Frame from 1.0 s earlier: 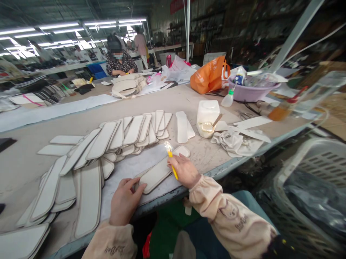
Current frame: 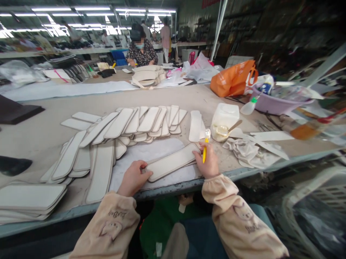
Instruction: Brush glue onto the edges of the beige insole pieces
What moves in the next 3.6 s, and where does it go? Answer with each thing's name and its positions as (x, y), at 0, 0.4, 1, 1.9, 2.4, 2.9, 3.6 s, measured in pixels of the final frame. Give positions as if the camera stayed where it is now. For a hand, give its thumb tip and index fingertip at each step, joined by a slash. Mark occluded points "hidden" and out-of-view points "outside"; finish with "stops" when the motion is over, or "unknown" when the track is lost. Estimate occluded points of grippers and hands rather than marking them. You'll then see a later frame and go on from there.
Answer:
yellow glue brush: (205, 150) (205, 150) (196, 154) (197, 160) stops
beige insole piece with white lining: (173, 162) (171, 163) (163, 161) (163, 160) (158, 157) stops
left hand: (150, 171)/(147, 167) (151, 172)/(146, 166) (137, 151)/(133, 146) (141, 145)/(140, 143) (136, 146)/(136, 142) (135, 146)/(135, 143) (144, 147)/(143, 143)
right hand: (195, 152)/(200, 146) (196, 151)/(200, 147) (185, 158)/(191, 151) (182, 164)/(191, 157) stops

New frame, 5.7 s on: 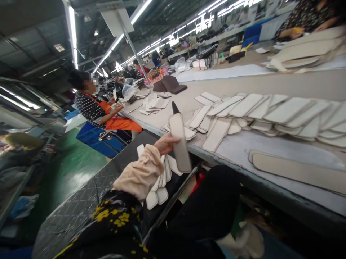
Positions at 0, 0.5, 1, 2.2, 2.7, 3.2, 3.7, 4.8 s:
yellow glue brush: hidden hidden hidden (310, 165) outside (306, 169) outside (302, 166)
beige insole piece with white lining: (180, 142) (153, 175) (155, 175) hidden hidden hidden hidden hidden
left hand: (181, 140)/(181, 134) (156, 173)/(159, 166) (169, 158)/(168, 155) (261, 167)/(268, 145) (262, 166)/(269, 145) (264, 168)/(270, 144) (265, 166)/(272, 145) (264, 169)/(268, 141)

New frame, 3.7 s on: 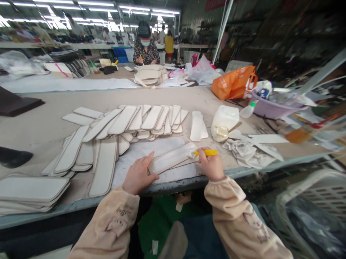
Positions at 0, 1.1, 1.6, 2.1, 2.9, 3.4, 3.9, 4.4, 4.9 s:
yellow glue brush: (204, 153) (170, 165) (176, 164) (199, 158) (271, 147) (257, 147) (223, 143) (201, 144) (200, 145)
thin white lining strip: hidden hidden hidden (202, 125) (207, 122) (214, 122) (187, 155) (175, 157) (173, 158)
left hand: (157, 175)/(154, 153) (158, 178)/(150, 151) (157, 175)/(150, 151) (157, 174)/(151, 151) (203, 142)/(199, 139) (198, 129)/(195, 130) (157, 163)/(155, 168) (152, 165)/(151, 170) (151, 166)/(150, 171)
right hand: (200, 149)/(198, 154) (166, 162)/(165, 164) (173, 160)/(169, 162) (195, 155)/(192, 155) (273, 141)/(258, 140) (253, 142)/(247, 137) (212, 142)/(218, 142) (195, 144)/(197, 142) (193, 147)/(196, 144)

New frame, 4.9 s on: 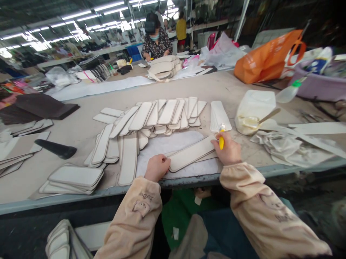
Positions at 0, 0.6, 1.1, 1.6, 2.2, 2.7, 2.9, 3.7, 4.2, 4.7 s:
yellow glue brush: (222, 139) (221, 138) (221, 139) (221, 139) (217, 139) (209, 148) (221, 141) (224, 140) (234, 137) (259, 131)
beige insole piece: (192, 154) (189, 155) (192, 154) (192, 154) (186, 156) (183, 157) (185, 156) (185, 156) (187, 153) (199, 161)
thin white lining strip: (192, 153) (192, 153) (192, 153) (192, 153) (190, 154) (190, 155) (192, 154) (192, 153) (194, 151) (213, 162)
left hand: (169, 161)/(169, 165) (169, 160)/(169, 165) (168, 162)/(165, 161) (169, 166)/(166, 162) (169, 165)/(165, 162) (169, 164)/(165, 161) (169, 165)/(165, 161) (169, 165)/(165, 161) (168, 153)/(162, 148) (201, 165)/(196, 173)
right hand: (214, 141)/(217, 137) (213, 142)/(215, 138) (212, 142)/(215, 138) (211, 143)/(215, 138) (210, 142)/(212, 138) (203, 152)/(204, 149) (211, 144)/(215, 141) (216, 145)/(219, 138) (216, 139)/(228, 134) (235, 131)/(251, 129)

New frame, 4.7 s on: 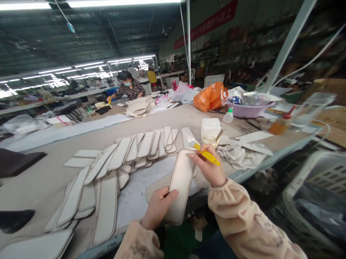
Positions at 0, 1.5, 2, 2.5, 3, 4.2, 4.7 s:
yellow glue brush: (205, 153) (210, 151) (212, 151) (212, 151) (206, 155) (202, 160) (194, 166)
beige insole piece: (181, 186) (196, 187) (197, 189) (197, 187) (192, 194) (155, 211) (13, 250)
thin white lining strip: (181, 186) (196, 187) (197, 189) (197, 187) (192, 194) (155, 211) (13, 250)
left hand: (177, 191)/(176, 200) (198, 210)/(201, 209) (200, 219)/(205, 215) (186, 195)/(204, 206) (189, 197)/(194, 199) (150, 212)/(150, 210) outside/(17, 236)
right hand: (192, 156)/(201, 152) (197, 153)/(207, 150) (200, 152)/(208, 149) (199, 154)/(208, 150) (193, 158)/(201, 155) (188, 161)/(197, 155) unknown

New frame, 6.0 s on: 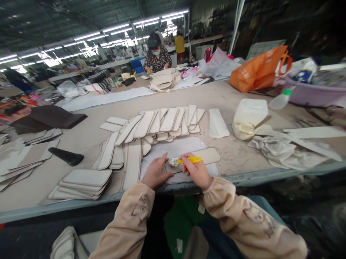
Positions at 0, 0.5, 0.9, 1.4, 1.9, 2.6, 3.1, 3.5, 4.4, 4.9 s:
yellow glue brush: (187, 160) (213, 154) (207, 165) (189, 167) (197, 165) (196, 163) (227, 153) (202, 173) (295, 148) (327, 149)
left hand: (172, 175)/(168, 153) (172, 174)/(167, 151) (171, 174)/(167, 152) (171, 176)/(166, 151) (171, 176)/(166, 152) (170, 174)/(167, 152) (170, 173)/(167, 153) (170, 173)/(167, 152) (181, 152)/(176, 145) (232, 137)/(225, 133)
right hand: (183, 157)/(180, 162) (210, 150)/(207, 154) (205, 161)/(205, 162) (185, 164)/(183, 168) (194, 161)/(191, 165) (194, 160)/(191, 163) (222, 149)/(218, 151) (197, 171)/(195, 169) (292, 141)/(281, 140) (326, 142)/(311, 141)

